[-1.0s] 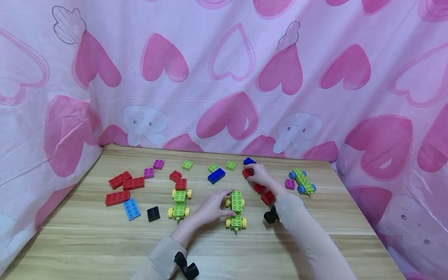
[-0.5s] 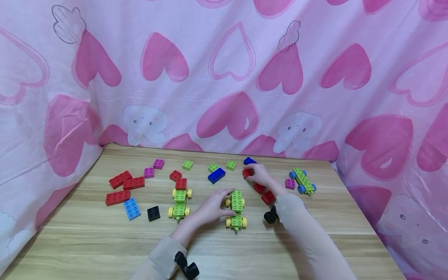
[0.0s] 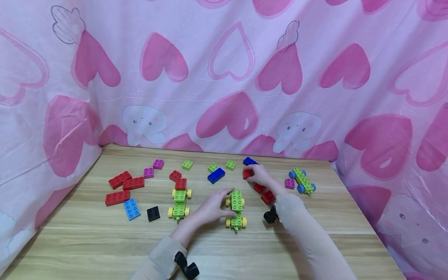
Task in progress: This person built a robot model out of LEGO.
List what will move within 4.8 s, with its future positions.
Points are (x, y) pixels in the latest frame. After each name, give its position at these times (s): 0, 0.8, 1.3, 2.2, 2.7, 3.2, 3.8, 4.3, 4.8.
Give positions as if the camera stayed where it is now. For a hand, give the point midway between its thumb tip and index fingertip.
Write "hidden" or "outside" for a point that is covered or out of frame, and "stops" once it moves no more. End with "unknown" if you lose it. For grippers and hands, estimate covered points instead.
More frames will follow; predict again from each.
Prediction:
small red square brick: (248, 174) (244, 176) (241, 184) (239, 191) stops
right hand: (246, 175) (244, 175) (239, 184) (237, 192) stops

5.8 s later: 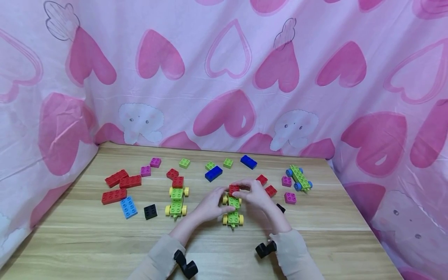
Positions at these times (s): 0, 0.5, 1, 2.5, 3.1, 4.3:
small red square brick: (234, 191) (234, 190) (234, 190) (236, 190) (244, 186) (249, 182)
green car base with yellow wheels: (233, 210) (233, 210) (233, 210) (236, 209) (244, 205) (249, 201)
right hand: (233, 190) (233, 190) (233, 190) (236, 190) (245, 187) (250, 183)

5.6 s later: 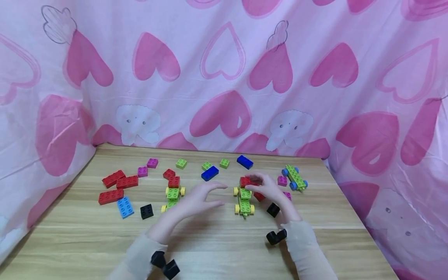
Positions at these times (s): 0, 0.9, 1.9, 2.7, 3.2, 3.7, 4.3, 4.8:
light blue rectangular brick: (125, 207) (125, 207) (125, 207) (126, 209) (129, 209) (129, 202) (149, 187) (182, 189)
left hand: (227, 195) (145, 190) (131, 212) (129, 212) (130, 212) (129, 203) (149, 188) (184, 190)
right hand: (246, 182) (247, 182) (246, 182) (246, 182) (246, 182) (247, 180) (238, 178) (221, 185)

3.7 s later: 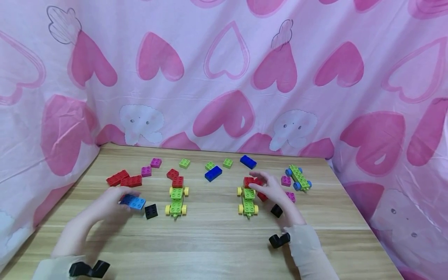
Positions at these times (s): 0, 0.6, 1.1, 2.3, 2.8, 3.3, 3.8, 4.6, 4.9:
light blue rectangular brick: (133, 201) (153, 187) (186, 189) (213, 208) (214, 215) (214, 224) stops
left hand: (134, 203) (154, 188) (188, 190) (215, 208) (210, 219) (211, 228) (212, 230) (212, 231) (210, 225)
right hand: (250, 180) (242, 178) (225, 185) (217, 210) (217, 219) (218, 227) stops

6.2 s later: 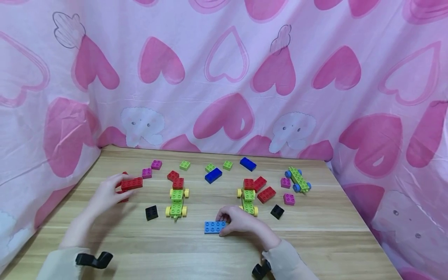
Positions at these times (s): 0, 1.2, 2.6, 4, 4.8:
long red rectangular brick: hidden (116, 196) (151, 180) (204, 222) (204, 224)
left hand: (132, 186) (119, 198) (155, 183) (209, 227) (209, 230)

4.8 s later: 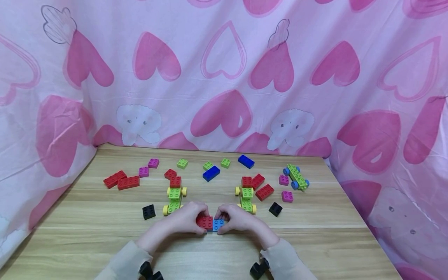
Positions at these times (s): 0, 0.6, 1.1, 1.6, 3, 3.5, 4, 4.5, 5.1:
right hand: (216, 228) (216, 228) (216, 228) (216, 228) (217, 229) (216, 228) (216, 229) (218, 221) (251, 186)

